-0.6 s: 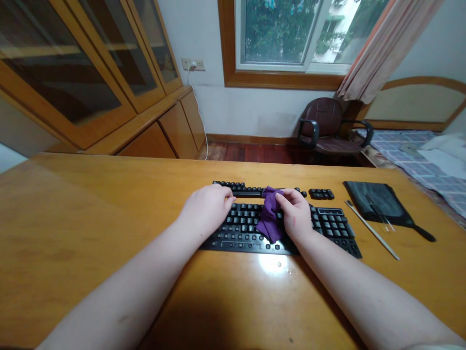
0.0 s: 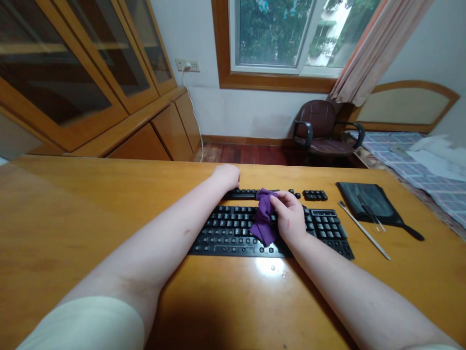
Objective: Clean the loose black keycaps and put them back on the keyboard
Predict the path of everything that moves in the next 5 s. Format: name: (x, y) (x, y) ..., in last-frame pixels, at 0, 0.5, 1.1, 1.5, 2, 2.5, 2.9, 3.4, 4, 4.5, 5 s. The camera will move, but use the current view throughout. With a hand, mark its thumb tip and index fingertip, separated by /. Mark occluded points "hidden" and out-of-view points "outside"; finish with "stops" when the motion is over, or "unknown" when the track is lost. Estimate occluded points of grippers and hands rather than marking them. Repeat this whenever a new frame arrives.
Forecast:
purple cloth: (263, 219) (263, 218) (263, 218) (261, 223) (257, 225) (257, 227) stops
black keycap: hidden hidden (242, 172) (255, 207) stops
left hand: (239, 187)/(238, 182) (239, 181)/(238, 180) (243, 176)/(244, 173) (254, 210)/(252, 202) (248, 210)/(249, 205) (250, 211)/(251, 207) (254, 215)/(251, 206) (248, 208)/(251, 200) (249, 209)/(248, 196) (250, 212)/(248, 207) (250, 213)/(251, 201)
right hand: (271, 197)/(272, 198) (272, 197)/(273, 198) (273, 195)/(273, 196) (262, 203)/(258, 198) (254, 215)/(252, 204) (255, 213)/(253, 206) (258, 209)/(256, 207) (258, 209)/(256, 206) (257, 210)/(253, 203) (256, 212)/(258, 206) (260, 205)/(258, 201)

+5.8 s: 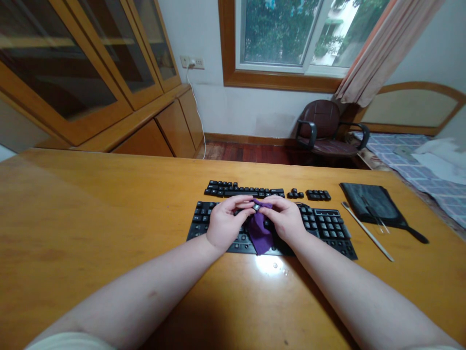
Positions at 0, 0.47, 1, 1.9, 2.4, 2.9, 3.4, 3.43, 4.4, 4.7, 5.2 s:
left hand: (253, 210)/(252, 197) (255, 210)/(254, 200) (252, 208)/(253, 198) (252, 210)/(254, 201) (254, 212)/(259, 202) (254, 212)/(259, 202) (253, 207)/(256, 201) (252, 206)/(256, 200) (227, 217)/(236, 214) (228, 228)/(236, 227) (231, 229)/(236, 225)
right hand: (259, 210)/(258, 204) (261, 209)/(259, 206) (259, 209)/(258, 197) (259, 210)/(260, 204) (260, 207)/(262, 199) (258, 208)/(259, 198) (263, 201)/(259, 191) (263, 202)/(260, 191) (262, 202)/(261, 194) (262, 202)/(259, 195) (260, 203)/(259, 199)

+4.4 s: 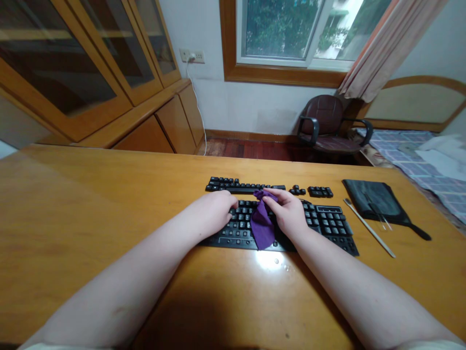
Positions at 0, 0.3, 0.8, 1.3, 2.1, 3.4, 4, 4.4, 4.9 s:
black keycap: (237, 181) (237, 181) (237, 181) (237, 181) (234, 175) (258, 194) (259, 197) (262, 200) (264, 200)
left hand: (228, 213)/(237, 210) (230, 223)/(237, 223) (232, 225)/(237, 221) (238, 251)/(238, 223) (235, 176)/(235, 175) (256, 199)/(256, 191) (256, 199)/(258, 196) (260, 202)/(259, 199) (262, 201)/(258, 196)

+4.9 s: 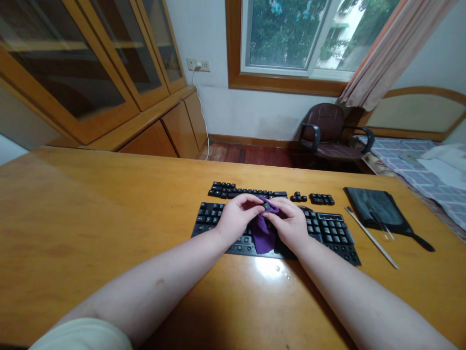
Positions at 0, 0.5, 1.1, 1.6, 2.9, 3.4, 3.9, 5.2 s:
purple cloth: (264, 227) (261, 206) (262, 207) (264, 208) (258, 214) stops
black keycap: (267, 206) (276, 196) (272, 200) (269, 204) (262, 203) hidden hidden hidden
left hand: (264, 207)/(260, 202) (259, 199)/(255, 205) (263, 209)/(266, 199) stops
right hand: (265, 213)/(264, 203) (274, 203)/(274, 196) (267, 211)/(263, 205) (269, 212)/(266, 206) (269, 211)/(262, 199) (270, 213)/(263, 203) stops

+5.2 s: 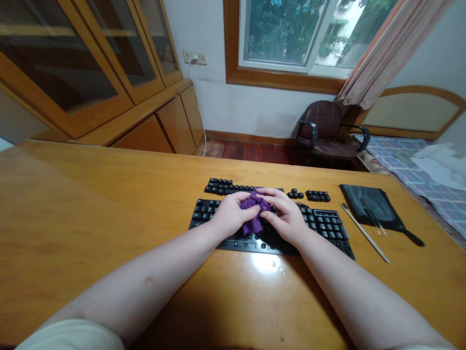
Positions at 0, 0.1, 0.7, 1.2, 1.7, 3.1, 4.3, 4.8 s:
purple cloth: (253, 211) (253, 213) (253, 207) (257, 220) (262, 227) stops
black keycap: (230, 182) (230, 182) (230, 182) (230, 182) (230, 182) (230, 182) (230, 182) (237, 189)
left hand: (260, 209)/(263, 203) (261, 209)/(263, 205) (256, 204)/(256, 197) (251, 197)/(253, 211) (258, 209)/(263, 201) (223, 223)/(227, 224) (225, 224)/(230, 201) (229, 178)/(228, 178)
right hand: (263, 212)/(256, 200) (261, 213)/(256, 203) (265, 203)/(261, 197) (267, 202)/(265, 195) (263, 208)/(266, 204) (263, 202)/(264, 202) stops

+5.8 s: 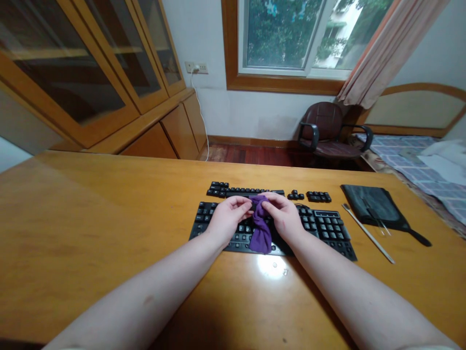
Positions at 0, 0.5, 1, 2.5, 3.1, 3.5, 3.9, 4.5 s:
left hand: (253, 203)/(249, 203) (254, 207)/(252, 204) (255, 211)/(253, 209) (253, 208)/(253, 199) (256, 212)/(250, 193) (255, 213)/(250, 198) (255, 212)/(249, 200) (251, 216)/(255, 205)
right hand: (263, 203)/(261, 200) (259, 210)/(257, 206) (258, 213)/(258, 213) (261, 211)/(261, 212) (257, 214)/(255, 205) (259, 212)/(258, 210) stops

